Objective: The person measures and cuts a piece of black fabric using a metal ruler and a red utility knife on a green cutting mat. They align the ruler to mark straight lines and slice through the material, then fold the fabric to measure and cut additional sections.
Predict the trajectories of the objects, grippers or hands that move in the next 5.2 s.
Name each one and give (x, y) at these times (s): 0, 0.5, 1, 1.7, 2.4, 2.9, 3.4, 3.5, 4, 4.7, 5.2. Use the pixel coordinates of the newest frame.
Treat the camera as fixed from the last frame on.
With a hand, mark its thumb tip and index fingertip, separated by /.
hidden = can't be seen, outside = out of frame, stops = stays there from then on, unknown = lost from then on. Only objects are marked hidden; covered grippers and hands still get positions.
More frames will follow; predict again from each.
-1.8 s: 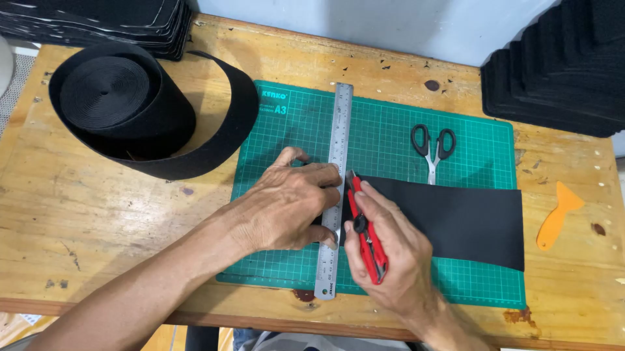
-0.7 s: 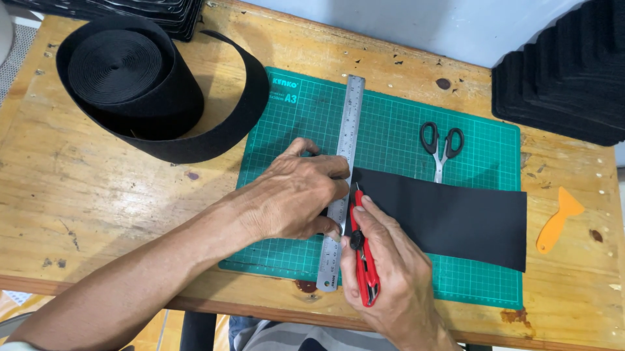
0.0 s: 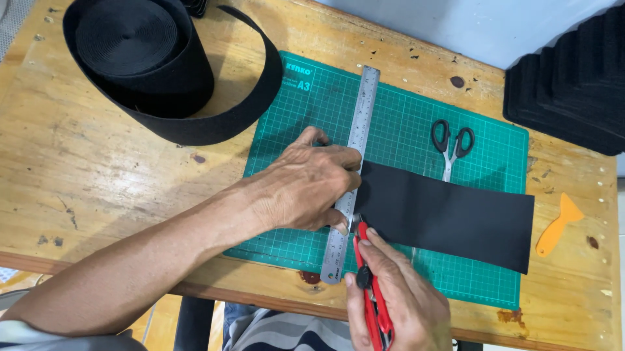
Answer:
red utility knife: (370, 286) (372, 296) (407, 295) (379, 215) (406, 205) (381, 238) (389, 300) (423, 273) (387, 214) (423, 236) (400, 204)
right hand: (351, 271)/(360, 240) (361, 289)/(359, 253) (386, 315)/(393, 254) (362, 210)/(372, 179) (383, 199)/(394, 170) (360, 233)/(369, 198) (366, 314)/(378, 252) (390, 257)/(415, 219) (366, 206)/(379, 177) (393, 227)/(413, 196) (376, 198)/(391, 170)

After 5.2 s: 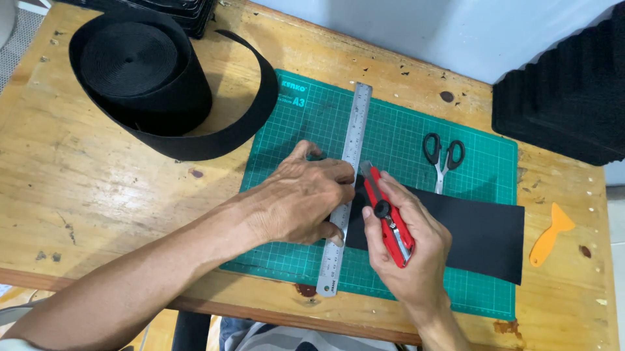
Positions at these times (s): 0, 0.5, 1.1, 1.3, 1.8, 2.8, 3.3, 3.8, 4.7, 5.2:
red utility knife: (388, 216) (372, 247) (404, 311) (542, 292) (529, 243) (602, 251) stops
long black fabric strip: (451, 228) (451, 228) (457, 223) (457, 237) (457, 237) (457, 237) (457, 237) (487, 225) (379, 149) (383, 153)
small black fabric offcut: hidden hidden hidden (328, 189) (322, 184) (441, 182) (451, 160) (590, 272) (562, 329) hidden
left hand: (332, 240)/(335, 205) (332, 239)/(337, 205) (335, 243)/(333, 206) (338, 244)/(342, 191) (315, 168)/(335, 131) (439, 171)/(446, 133) (430, 227)/(427, 209) (456, 241)/(432, 212) (352, 150)/(362, 124) (351, 153)/(367, 129)
right hand: (367, 211)/(381, 183) (354, 242)/(364, 211) (386, 328)/(394, 285) (514, 275)/(548, 249) (524, 261)/(523, 224) (481, 192)/(473, 191) (480, 184)/(475, 177) outside (546, 253)/(561, 276) (566, 285)/(572, 292)

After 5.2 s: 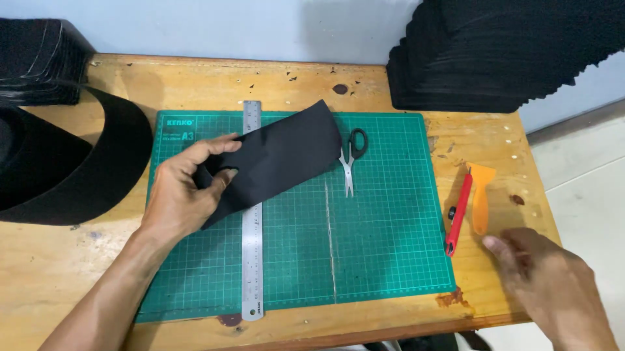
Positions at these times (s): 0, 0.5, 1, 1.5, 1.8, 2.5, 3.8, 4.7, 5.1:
red utility knife: (458, 214) (447, 173) stops
metal ruler: (253, 211) (253, 211) (253, 211) (253, 211) (253, 211) (226, 201) (182, 162) stops
long black fabric strip: (270, 163) (276, 156) (301, 175) (316, 168) (318, 169) (341, 156) (301, 211) (308, 187) (328, 183)
left hand: (231, 173)/(239, 146) (229, 167)/(231, 141) (248, 181)/(227, 119) (220, 152)/(226, 157) (220, 154)/(231, 151) (239, 207)/(238, 161) (248, 218)/(260, 215) (264, 216)/(270, 164) (254, 222)/(273, 198)
right hand: (488, 242)/(502, 245) (430, 186)/(458, 178) (365, 167)/(369, 148) (378, 172)/(397, 167) (379, 175)/(387, 164) (394, 167)/(406, 152) (360, 165)/(337, 152) (342, 194)/(344, 162) (381, 147)/(382, 139)

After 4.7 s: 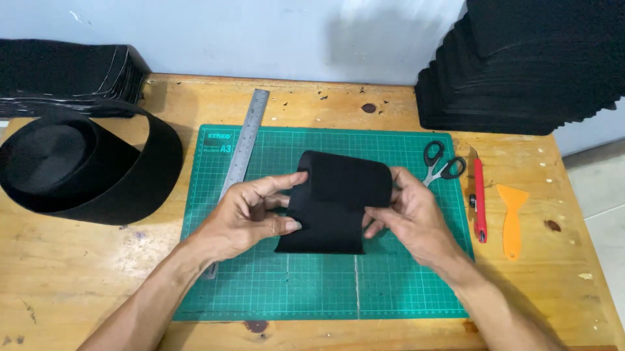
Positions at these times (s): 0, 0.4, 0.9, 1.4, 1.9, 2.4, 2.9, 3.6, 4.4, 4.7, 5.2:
metal ruler: (235, 178) (235, 178) (235, 178) (235, 178) (235, 178) (229, 184) (231, 184) (281, 229) (287, 162) (281, 164) (268, 230)
long black fabric strip: (335, 202) (355, 200) (353, 171) (339, 229) (334, 210) (363, 186) (364, 185) (365, 183) (469, 147) (436, 157) (361, 188)
left hand: (293, 228)/(301, 179) (283, 233)/(303, 211) (269, 197)/(271, 160) (263, 171)/(272, 149) (284, 189)/(264, 149) (245, 180)/(222, 156) (240, 183)/(223, 154) (286, 240)/(301, 228) (263, 185)/(261, 144) (265, 189)/(263, 146) (293, 242)/(315, 210)
right hand: (368, 211)/(371, 180) (409, 167)/(410, 159) (412, 168)/(419, 150) (398, 210)/(394, 211) (363, 208)/(368, 193) (391, 218)/(385, 173) (387, 216)/(385, 169) (387, 215)/(384, 174) (462, 173)/(480, 145) (434, 183)/(452, 144) (382, 209)/(382, 188)

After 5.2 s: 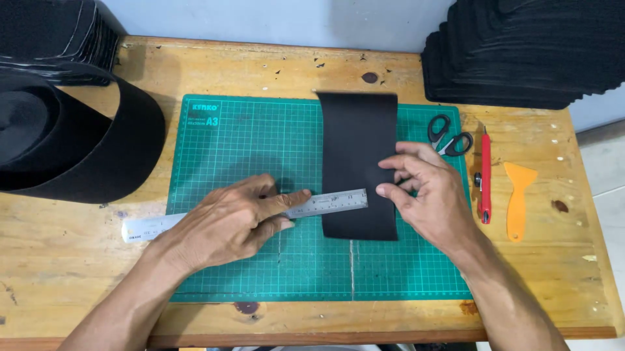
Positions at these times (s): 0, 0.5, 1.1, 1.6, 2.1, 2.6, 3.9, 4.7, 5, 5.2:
metal ruler: (246, 214) (271, 219) (267, 237) (267, 239) (269, 241) (271, 242) stops
long black fabric strip: (358, 166) (355, 160) (353, 168) (352, 169) (346, 177) (346, 188) (346, 188) (352, 176) stops
left hand: (284, 223)/(307, 190) (301, 228)/(331, 208) (302, 240)/(326, 215) (303, 242)/(323, 221) (308, 247)/(326, 225) (308, 250)/(327, 229) stops
right hand: (380, 189)/(380, 167) (389, 198)/(372, 180) (384, 234)/(377, 202) (386, 236)/(381, 226) (388, 241)/(383, 229) (390, 233)/(384, 228) (379, 228)/(378, 226) (381, 231)/(379, 220) (380, 232)/(380, 227) (381, 231)/(379, 228)

